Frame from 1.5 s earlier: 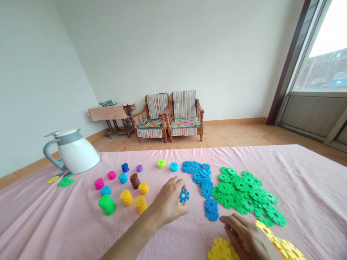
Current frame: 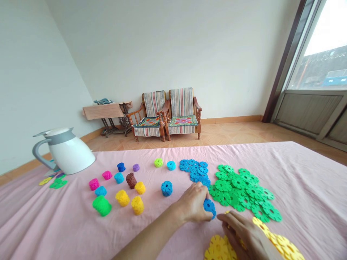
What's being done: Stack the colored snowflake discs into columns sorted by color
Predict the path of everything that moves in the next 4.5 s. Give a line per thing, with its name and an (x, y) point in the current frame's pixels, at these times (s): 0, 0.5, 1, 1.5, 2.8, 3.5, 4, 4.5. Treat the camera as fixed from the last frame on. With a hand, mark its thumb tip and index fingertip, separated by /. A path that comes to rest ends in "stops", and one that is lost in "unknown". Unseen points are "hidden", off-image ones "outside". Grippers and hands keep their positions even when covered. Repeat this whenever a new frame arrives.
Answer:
blue snowflake disc: (209, 206) (172, 182) (167, 186) (166, 186) hidden hidden hidden hidden
blue snowflake disc: (211, 213) (211, 213) (211, 213) (209, 210) (167, 185) (164, 184) stops
left hand: (213, 219)/(210, 202) (171, 187)/(175, 179) (166, 191)/(169, 181) (214, 227)/(212, 211) (166, 190)/(170, 181) (159, 206)/(161, 199) (157, 223)/(161, 217) (157, 227)/(163, 224)

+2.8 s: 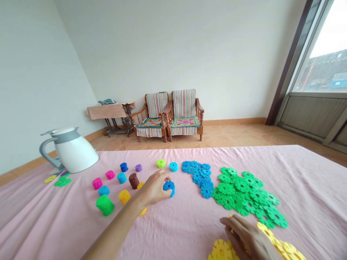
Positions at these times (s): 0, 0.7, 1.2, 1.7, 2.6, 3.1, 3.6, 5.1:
blue snowflake disc: hidden hidden hidden (206, 192) (206, 191) (186, 188) (182, 182) (181, 185)
left hand: (169, 191)/(172, 183) (161, 207)/(164, 200) (159, 224)/(163, 218) (159, 229)/(165, 225) (159, 229)/(167, 224) stops

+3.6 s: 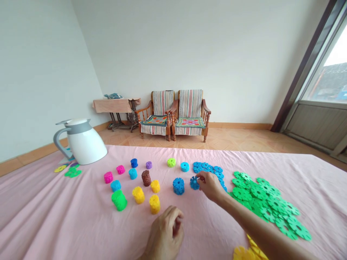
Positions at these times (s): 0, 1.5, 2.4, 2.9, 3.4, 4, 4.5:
blue snowflake disc: hidden (215, 191) (194, 185) stops
blue snowflake disc: hidden (197, 166) (197, 166) (197, 166) (196, 163) (195, 160) (178, 181)
right hand: (201, 180)/(195, 180) (224, 197)/(210, 190) (198, 186)/(195, 179) (196, 164)/(196, 159) unknown

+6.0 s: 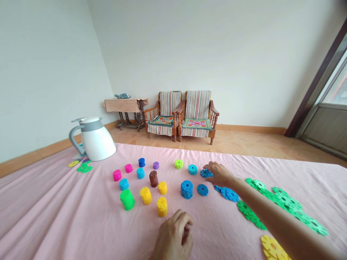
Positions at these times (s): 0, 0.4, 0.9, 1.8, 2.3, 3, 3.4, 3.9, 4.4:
blue snowflake disc: (206, 173) (206, 174) (206, 175) (205, 176) (203, 174) (186, 185) stops
blue snowflake disc: hidden hidden hidden hidden hidden hidden (209, 176) (208, 178) (202, 176)
right hand: (207, 179)/(204, 170) (207, 179)/(204, 170) (209, 180)/(205, 173) (207, 183)/(202, 173) (204, 181)/(200, 173) (197, 178)/(195, 171) (215, 183)/(204, 175) (211, 184)/(205, 175) (205, 182)/(201, 176)

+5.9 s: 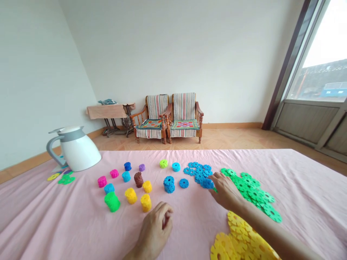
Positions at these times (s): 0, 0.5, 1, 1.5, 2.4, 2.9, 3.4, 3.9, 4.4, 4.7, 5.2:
blue snowflake disc: (208, 183) (208, 183) (185, 182) stops
blue snowflake disc: hidden hidden hidden (199, 178) (205, 184) (203, 208) (197, 223) (169, 178) (169, 180) (169, 180) (162, 182)
left hand: (166, 219)/(173, 218) (166, 220)/(173, 219) (164, 224)/(173, 220) (165, 224)/(173, 220) (207, 193)/(205, 182) (206, 216)/(203, 204) (194, 233)/(195, 219) (167, 184)/(166, 176) (165, 183)/(166, 174) (165, 206)/(163, 185) (157, 188)/(161, 183)
right hand: (212, 190)/(209, 183) (207, 187)/(208, 183) (186, 185)/(185, 180) (202, 195)/(200, 192) (222, 228)/(219, 231) (223, 227)/(221, 231) (223, 229)/(220, 232) (223, 228)/(221, 234) (221, 227)/(216, 229) (195, 214)/(187, 207) (185, 183)/(177, 179)

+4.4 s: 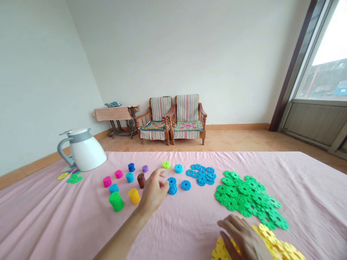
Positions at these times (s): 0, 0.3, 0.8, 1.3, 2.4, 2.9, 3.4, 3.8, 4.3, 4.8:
blue snowflake disc: (171, 181) (171, 181) (165, 183) (168, 184) (168, 183) (167, 183) (166, 179) (187, 176) (185, 184) (185, 184)
left hand: (167, 185)/(168, 175) (167, 208)/(165, 186) (159, 189)/(164, 184) (166, 190)/(164, 195) (165, 189)/(165, 187) (170, 189)/(166, 183) (165, 184)/(166, 177) (185, 184)/(189, 175) (173, 171)/(178, 167) (169, 216)/(166, 187)
right hand: (223, 232)/(218, 233) (197, 217)/(189, 209) (187, 185)/(180, 181) (183, 183)/(175, 177) (195, 186)/(187, 179) (208, 205)/(200, 197) (214, 205)/(205, 195) (214, 203)/(206, 196) (213, 203)/(205, 198) (186, 198)/(180, 185)

